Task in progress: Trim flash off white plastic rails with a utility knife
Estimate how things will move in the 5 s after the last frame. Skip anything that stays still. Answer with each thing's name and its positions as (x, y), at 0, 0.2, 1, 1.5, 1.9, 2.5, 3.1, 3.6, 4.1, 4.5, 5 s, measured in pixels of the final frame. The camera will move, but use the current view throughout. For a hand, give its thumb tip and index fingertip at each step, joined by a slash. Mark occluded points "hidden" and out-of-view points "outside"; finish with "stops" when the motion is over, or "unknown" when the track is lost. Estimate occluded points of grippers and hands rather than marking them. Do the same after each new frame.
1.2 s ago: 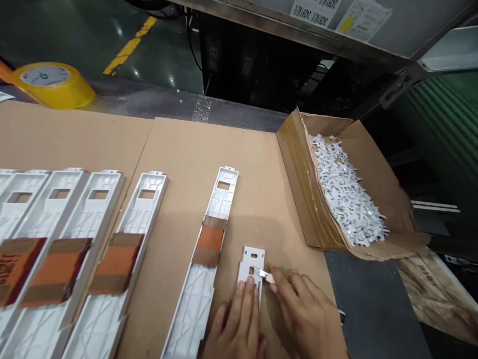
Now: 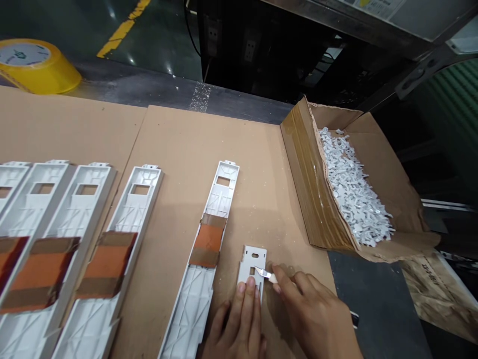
utility knife: (305, 295) (305, 291) (309, 288) (310, 291) (312, 297) (308, 296) (343, 331) outside (309, 329) (299, 307) (299, 300)
white plastic rail with many slots: (247, 314) (247, 314) (247, 315) (247, 316) (247, 317) (247, 317) (245, 338) (262, 339) (239, 327) (242, 322) (243, 319)
left hand: (256, 326)/(259, 292) (256, 325)/(259, 292) (260, 325)/(258, 292) (262, 324)/(259, 291) (263, 326)/(259, 292) (262, 325)/(259, 292) (258, 356)/(272, 341) outside/(267, 319) (249, 348)/(253, 303) (246, 334)/(252, 297) (246, 332)/(252, 298)
right hand: (284, 284)/(275, 268) (286, 282)/(275, 267) (288, 283)/(275, 264) (287, 282)/(277, 264) (289, 286)/(279, 267) (287, 284)/(275, 267) (332, 320)/(313, 292) outside/(466, 358) (289, 309)/(276, 281) (277, 291)/(266, 270) (276, 285)/(266, 267)

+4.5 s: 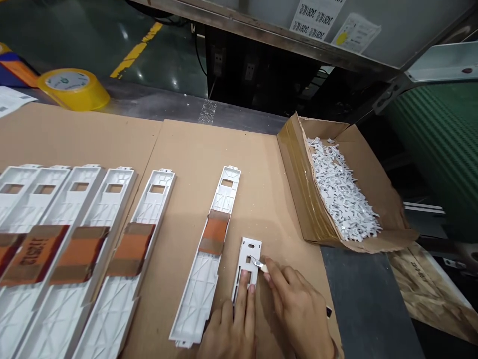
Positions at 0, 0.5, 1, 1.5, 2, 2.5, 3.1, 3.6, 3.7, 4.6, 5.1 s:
utility knife: (291, 286) (292, 281) (295, 277) (295, 273) (292, 251) (302, 253) (294, 264) (293, 265) (294, 263) (300, 256) (294, 265)
left hand: (246, 319)/(252, 285) (246, 317)/(252, 286) (242, 314)/(251, 287) (243, 312)/(251, 286) (243, 315)/(252, 287) stops
right hand: (274, 275)/(264, 259) (273, 271)/(264, 257) (275, 270)/(266, 256) (276, 267)/(268, 253) (275, 253)/(269, 247) (281, 253)/(275, 245) (275, 263)/(266, 249) (275, 262)/(265, 248) (276, 260)/(265, 249) (280, 256)/(271, 244) (274, 263)/(265, 248)

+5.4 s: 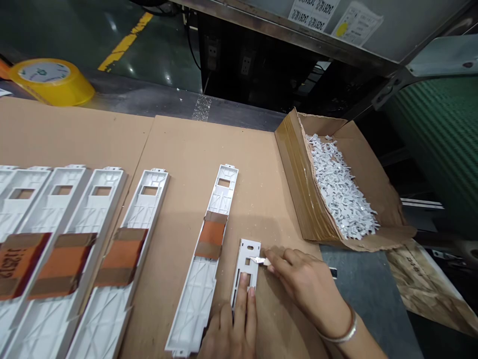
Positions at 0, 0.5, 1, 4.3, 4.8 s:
right hand: (274, 264)/(264, 250) (275, 265)/(264, 250) (283, 258)/(275, 245) outside outside

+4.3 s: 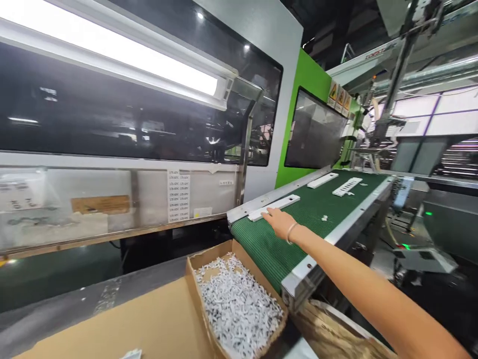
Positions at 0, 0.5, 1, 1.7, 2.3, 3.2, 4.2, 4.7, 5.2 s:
white plastic rail with one square hole: (274, 207) (256, 207) hidden hidden hidden hidden hidden hidden hidden
right hand: (271, 226)/(263, 218) (238, 217)/(237, 210) outside outside unknown

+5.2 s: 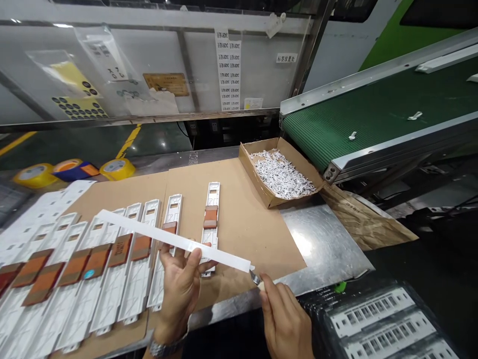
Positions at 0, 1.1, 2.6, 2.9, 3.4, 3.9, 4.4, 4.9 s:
utility knife: (267, 295) (266, 297) (275, 295) (304, 284) (273, 273) (266, 296) (254, 304) (257, 303)
white plastic rail with one square hole: (176, 240) (173, 242) (180, 245) (202, 269) (205, 231) (200, 236) (198, 233) (202, 231)
left hand: (201, 248)/(178, 236) (199, 248)/(177, 236) (200, 250)/(181, 235) (199, 268)/(208, 259) (171, 263)/(199, 234) (210, 236)/(204, 226) (209, 238)/(203, 225) (212, 240)/(202, 223)
right hand: (263, 295)/(261, 274) (264, 298)/(262, 275) (273, 293)/(269, 273) (285, 277)/(287, 250) (255, 265)/(247, 261) (259, 290)/(248, 291) (245, 298)/(250, 315) (246, 298)/(252, 320)

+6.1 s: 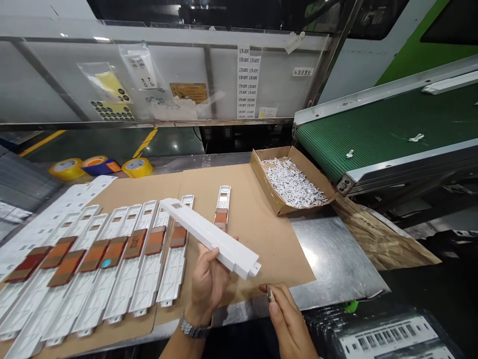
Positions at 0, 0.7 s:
white plastic rail with one square hole: (211, 237) (186, 235)
left hand: (218, 242)/(215, 232) (223, 248)/(200, 237)

